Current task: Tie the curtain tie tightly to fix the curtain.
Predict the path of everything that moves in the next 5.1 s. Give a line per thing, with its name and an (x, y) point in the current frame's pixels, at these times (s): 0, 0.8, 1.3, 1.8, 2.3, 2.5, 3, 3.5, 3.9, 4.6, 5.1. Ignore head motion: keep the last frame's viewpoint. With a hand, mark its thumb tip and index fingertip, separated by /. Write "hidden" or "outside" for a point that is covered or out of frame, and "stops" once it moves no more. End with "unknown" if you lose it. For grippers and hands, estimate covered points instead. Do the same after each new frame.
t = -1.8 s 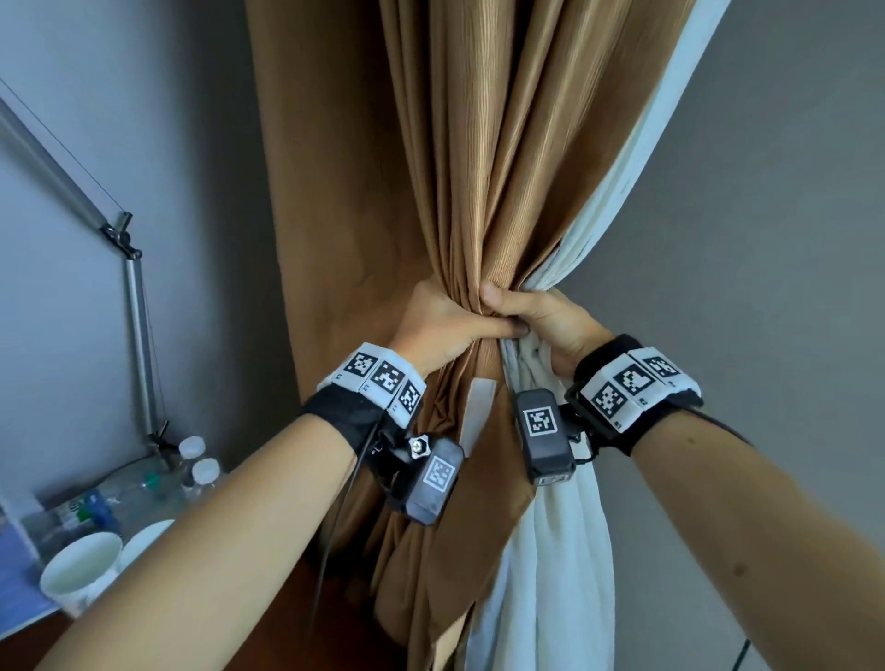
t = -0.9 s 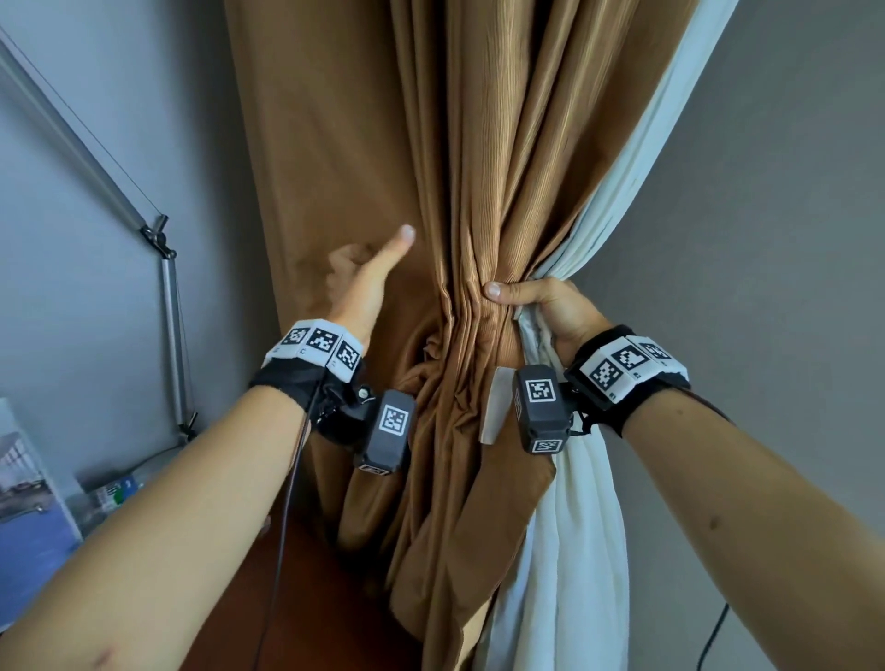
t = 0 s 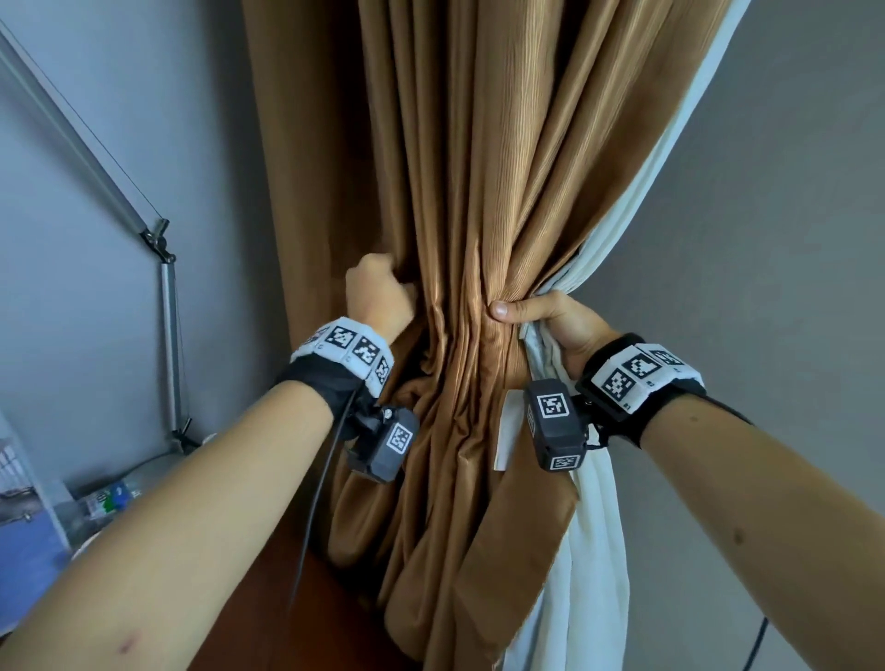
brown curtain with white sheer layer: (484, 293) (495, 295) (508, 291) (509, 285) (495, 291) (502, 292) (505, 283) (504, 282) (502, 282) (502, 292) (519, 288)
left hand: (405, 282)/(410, 291) (537, 332)/(488, 287) (422, 203)/(410, 234) (472, 285)/(478, 293) (519, 334)/(498, 284) (530, 336)/(500, 298) (432, 223)/(361, 246) (403, 195)/(418, 244) (477, 224)/(476, 254) (531, 317)/(492, 301) (451, 227)/(469, 275)
right hand: (494, 319)/(475, 314) (489, 313)/(478, 323) (515, 313)/(502, 316) (519, 319)/(497, 305) (485, 307)/(466, 290) (494, 306)/(471, 305) (508, 312)/(489, 305) (511, 311)/(491, 297) (510, 309)/(488, 298) (504, 309)/(485, 316) (530, 326)/(510, 306)

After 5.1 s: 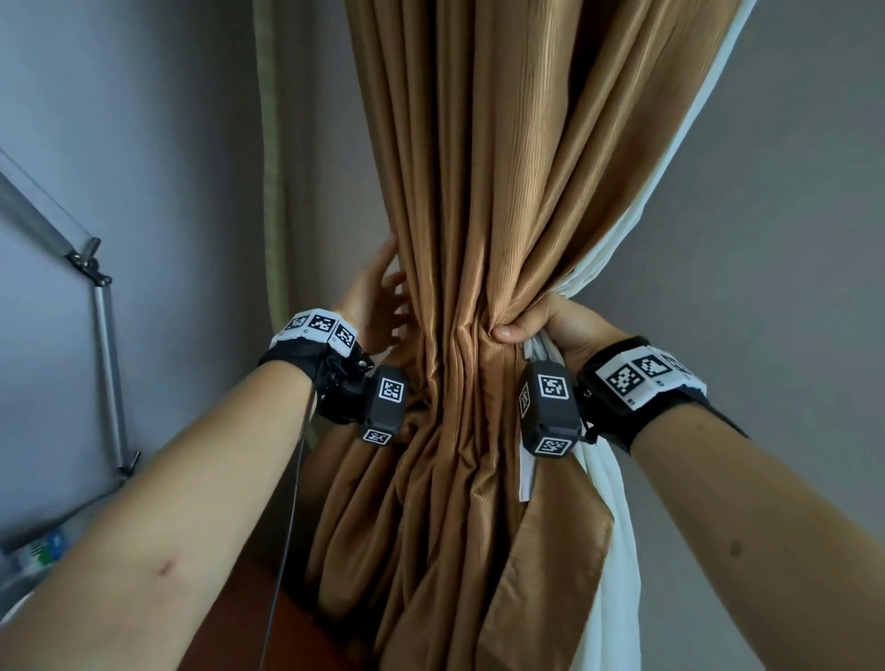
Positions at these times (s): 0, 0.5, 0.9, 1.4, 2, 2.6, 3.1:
brown curtain with white sheer layer: (481, 307) (478, 301) (465, 304) (468, 310) (457, 297) (437, 291) (447, 284)
brown curtain tie with white fastener: (528, 463) (528, 463) (528, 463) (528, 463) (528, 463) (528, 463) (453, 389)
left hand: (407, 243)/(431, 292) (412, 268)/(421, 284) (495, 330)/(480, 296) (486, 341)/(460, 291) (523, 315)/(409, 262) (473, 295)/(416, 284) (495, 280)/(428, 267)
right hand: (493, 349)/(471, 329) (494, 327)/(465, 314) (467, 323)/(446, 314) (467, 334)/(446, 339) (458, 326)/(447, 317) (458, 342)/(442, 304) (455, 387)/(484, 384)

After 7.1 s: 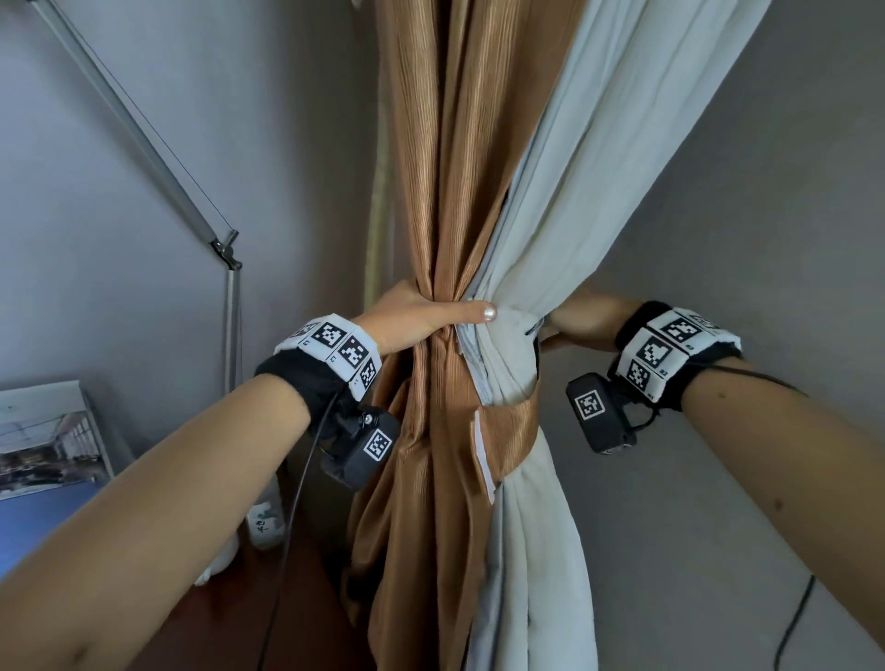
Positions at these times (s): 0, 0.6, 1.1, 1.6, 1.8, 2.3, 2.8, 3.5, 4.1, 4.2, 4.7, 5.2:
brown curtain with white sheer layer: (470, 293) (480, 309) (451, 328) (462, 320) (475, 313) (459, 311) (466, 311) (465, 312) (469, 311) (472, 311) (468, 328) (466, 331)
brown curtain tie with white fastener: (506, 432) (519, 430) (508, 423) (499, 427) (499, 414) (409, 386) (430, 384) (434, 409) (472, 401) (475, 401) (473, 392) (475, 388)
left hand: (504, 309)/(480, 286) (507, 306)/(437, 285) (420, 341)/(410, 318) (442, 383)/(445, 371) (440, 384)/(439, 342) (420, 385)/(387, 392) (454, 380)/(407, 399) (442, 409)/(447, 397) (492, 398)/(490, 393) (495, 395)/(491, 392) (469, 389)/(477, 378) (465, 383)/(473, 373)
right hand: (530, 344)/(510, 334) (469, 374)/(474, 327) (450, 340)/(479, 313) (413, 330)/(535, 302) (442, 315)/(542, 302) (426, 311)/(533, 303) (433, 312)/(540, 299) (433, 310)/(536, 295) (426, 310)/(528, 290) (434, 310)/(534, 289) (498, 374)/(522, 358) (527, 314)/(563, 342)

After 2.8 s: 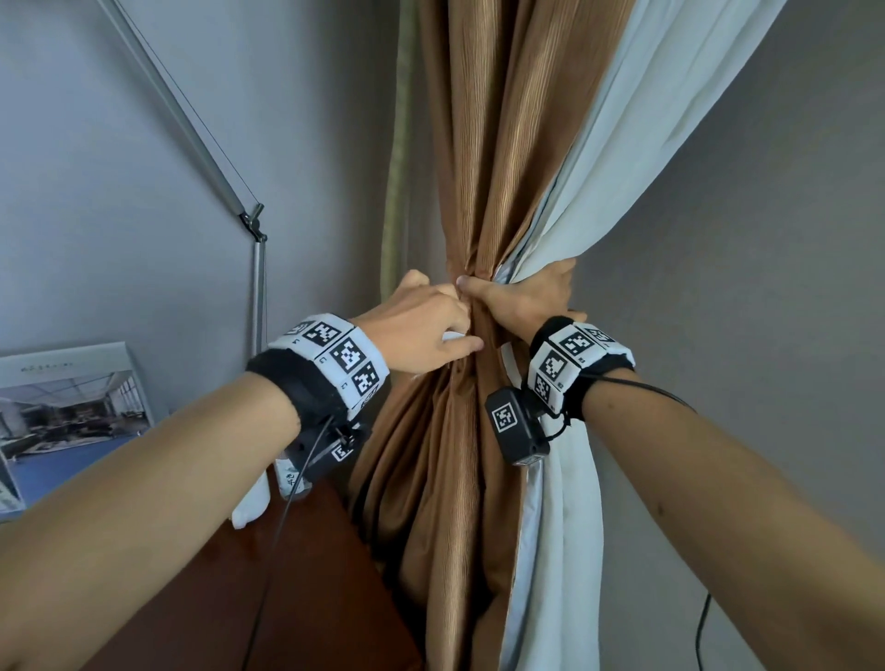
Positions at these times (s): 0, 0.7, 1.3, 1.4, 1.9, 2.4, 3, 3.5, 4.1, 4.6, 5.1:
brown curtain with white sheer layer: (487, 274) (485, 275) (489, 274) (492, 274) (489, 290) (488, 291) (480, 283) (475, 293) (480, 296) stops
brown curtain tie with white fastener: (454, 340) (456, 364) (491, 356) (494, 356) (492, 350) (493, 346) (481, 345) (471, 354) (484, 360) (492, 355) (490, 351)
left hand: (477, 335)/(434, 352) (465, 361)/(469, 352) (511, 350)/(509, 348) (514, 348)/(510, 346) (489, 345)/(496, 336) (485, 340)/(492, 332) (468, 344)/(481, 338) (474, 352)/(474, 348) (505, 362)/(480, 328) (500, 353)/(478, 343) (508, 337)/(481, 333)
right hand: (458, 273)/(555, 264) (457, 272)/(551, 260) (452, 271)/(543, 256) (459, 272)/(549, 255) (516, 331)/(539, 315) (546, 272)/(578, 297) (495, 359)/(487, 329) (477, 347)/(497, 343) (485, 341)/(482, 336) (499, 333)/(487, 329) (472, 368)/(490, 375)

